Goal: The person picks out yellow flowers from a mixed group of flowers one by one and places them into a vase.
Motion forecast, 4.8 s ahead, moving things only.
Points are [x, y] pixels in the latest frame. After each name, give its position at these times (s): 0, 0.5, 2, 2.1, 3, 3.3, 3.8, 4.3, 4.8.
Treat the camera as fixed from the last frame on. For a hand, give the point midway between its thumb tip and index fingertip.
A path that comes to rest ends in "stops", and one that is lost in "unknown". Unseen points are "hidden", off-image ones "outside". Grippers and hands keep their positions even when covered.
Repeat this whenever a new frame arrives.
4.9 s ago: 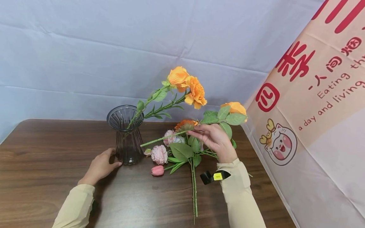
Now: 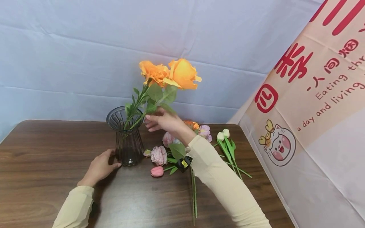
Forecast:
right hand: [151, 115] [153, 118] [190, 130] [193, 132] [199, 151] [200, 154] [200, 164] [197, 167] [197, 164]

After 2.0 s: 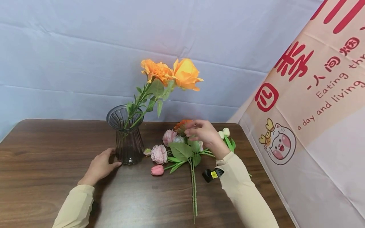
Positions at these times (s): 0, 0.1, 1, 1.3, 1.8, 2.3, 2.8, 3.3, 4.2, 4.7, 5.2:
small yellow rose: [195, 124] [195, 124] [195, 124] [195, 124] [195, 124] [195, 124] [195, 124] [197, 123] [211, 122] [218, 119] [224, 119]
right hand: [190, 129] [193, 131] [199, 150] [200, 153] [200, 163] [197, 166] [197, 163] [198, 161] [206, 156] [211, 154] [212, 153]

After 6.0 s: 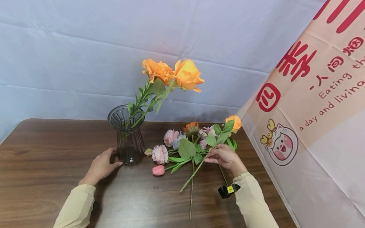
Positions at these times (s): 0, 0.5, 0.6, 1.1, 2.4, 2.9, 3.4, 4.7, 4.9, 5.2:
small yellow rose: [233, 124] [237, 126] [237, 126] [241, 131] [241, 133] [243, 128] [245, 123] [242, 95] [241, 92] [243, 85]
right hand: [214, 153] [214, 155] [213, 155] [213, 155] [211, 153] [210, 147] [210, 143] [199, 117] [197, 113] [195, 106]

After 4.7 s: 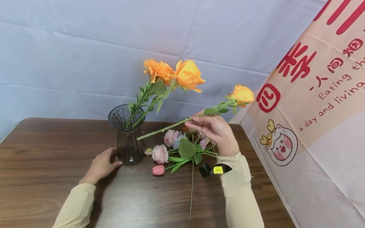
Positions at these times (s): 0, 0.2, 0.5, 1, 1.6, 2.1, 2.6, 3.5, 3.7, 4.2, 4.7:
small yellow rose: [242, 95] [241, 92] [243, 85] [241, 76] [232, 70] [228, 67] [220, 68] [210, 66] [207, 67] [199, 67] [191, 69]
right hand: [199, 117] [198, 113] [196, 106] [188, 103] [178, 102] [173, 101] [167, 108] [161, 110] [159, 112] [156, 114] [153, 111]

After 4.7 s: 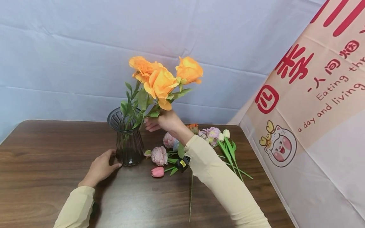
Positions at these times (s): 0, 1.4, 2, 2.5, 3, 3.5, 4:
right hand: [151, 112] [156, 121] [170, 125] [186, 133] [195, 149] [199, 159] [198, 162]

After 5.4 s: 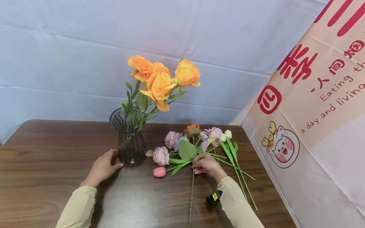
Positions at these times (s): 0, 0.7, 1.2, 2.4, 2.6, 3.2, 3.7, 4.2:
orange sunflower: [193, 130] [194, 130] [197, 127] [214, 127] [219, 129] [223, 132] [233, 132] [235, 132]
right hand: [198, 164] [198, 163] [199, 160] [202, 158] [205, 157] [209, 159] [211, 157] [211, 156]

